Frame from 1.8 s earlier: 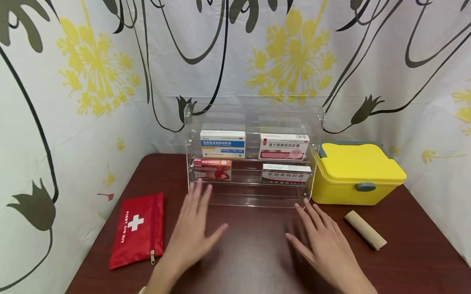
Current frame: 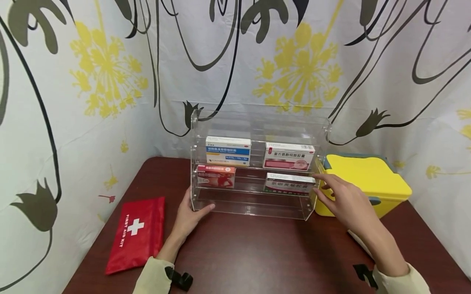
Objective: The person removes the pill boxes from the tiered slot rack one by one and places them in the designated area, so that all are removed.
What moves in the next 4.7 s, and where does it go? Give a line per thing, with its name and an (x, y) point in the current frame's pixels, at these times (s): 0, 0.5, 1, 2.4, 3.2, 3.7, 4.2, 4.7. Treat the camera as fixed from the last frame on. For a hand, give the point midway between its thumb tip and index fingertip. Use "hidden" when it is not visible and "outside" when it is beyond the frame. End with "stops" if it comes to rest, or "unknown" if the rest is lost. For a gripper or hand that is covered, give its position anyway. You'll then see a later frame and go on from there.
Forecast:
white, green and magenta pill box: (290, 184) (290, 184) (289, 184) (288, 174) (292, 171) (293, 184) (293, 208) (290, 227)
right hand: (317, 185) (313, 183) (310, 184) (312, 170) (319, 168) (321, 181) (320, 202) (316, 217)

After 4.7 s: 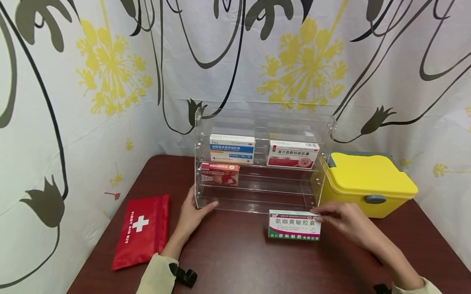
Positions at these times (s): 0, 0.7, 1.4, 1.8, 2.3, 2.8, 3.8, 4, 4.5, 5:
white, green and magenta pill box: (294, 225) (292, 232) (291, 232) (291, 232) (285, 233) stops
right hand: (320, 215) (313, 221) (311, 222) (311, 223) (313, 220) (290, 201) (239, 169) (235, 169) (235, 167) (241, 160)

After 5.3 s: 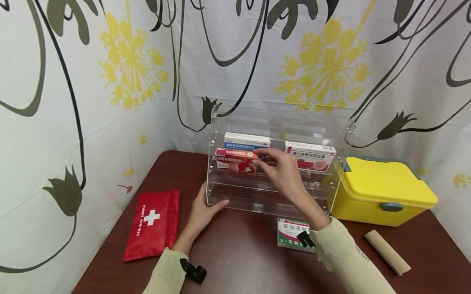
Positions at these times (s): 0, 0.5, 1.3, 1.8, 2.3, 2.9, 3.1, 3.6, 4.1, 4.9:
small red pill box: (236, 161) (240, 165) (240, 224) (238, 243) (238, 233) stops
right hand: (258, 157) (263, 162) (263, 215) (260, 231) (261, 224) (260, 222) (259, 222) (260, 221) (292, 206) (335, 169)

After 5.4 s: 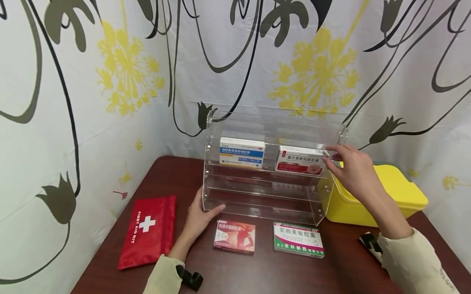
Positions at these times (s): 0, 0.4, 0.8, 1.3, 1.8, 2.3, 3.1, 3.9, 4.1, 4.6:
white and red pill box: (302, 161) (301, 160) (301, 161) (299, 161) (301, 160) (302, 149) (308, 145) (303, 217) (302, 233) (304, 270)
right hand: (329, 156) (324, 159) (323, 158) (324, 157) (325, 155) (331, 145) (343, 144) (333, 208) (331, 221) (330, 254)

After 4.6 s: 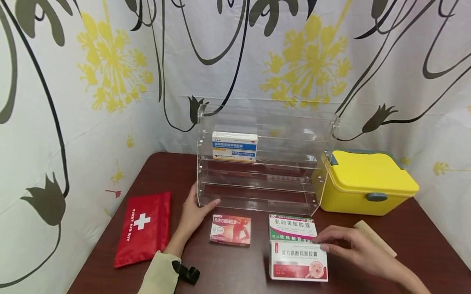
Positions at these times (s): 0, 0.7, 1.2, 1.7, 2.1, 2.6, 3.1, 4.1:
white and red pill box: (299, 261) (302, 273) stops
right hand: (325, 244) (324, 255) (323, 256) (323, 257) (322, 257) (322, 233) (285, 177) (258, 139)

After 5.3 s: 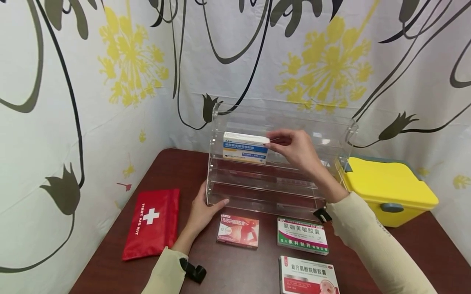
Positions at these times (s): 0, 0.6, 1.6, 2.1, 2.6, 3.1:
white, blue and orange pill box: (246, 148) (253, 131) (259, 194) (252, 261) (244, 275) (241, 268)
right hand: (271, 142) (281, 126) (294, 186) (283, 246) (271, 261) (265, 257)

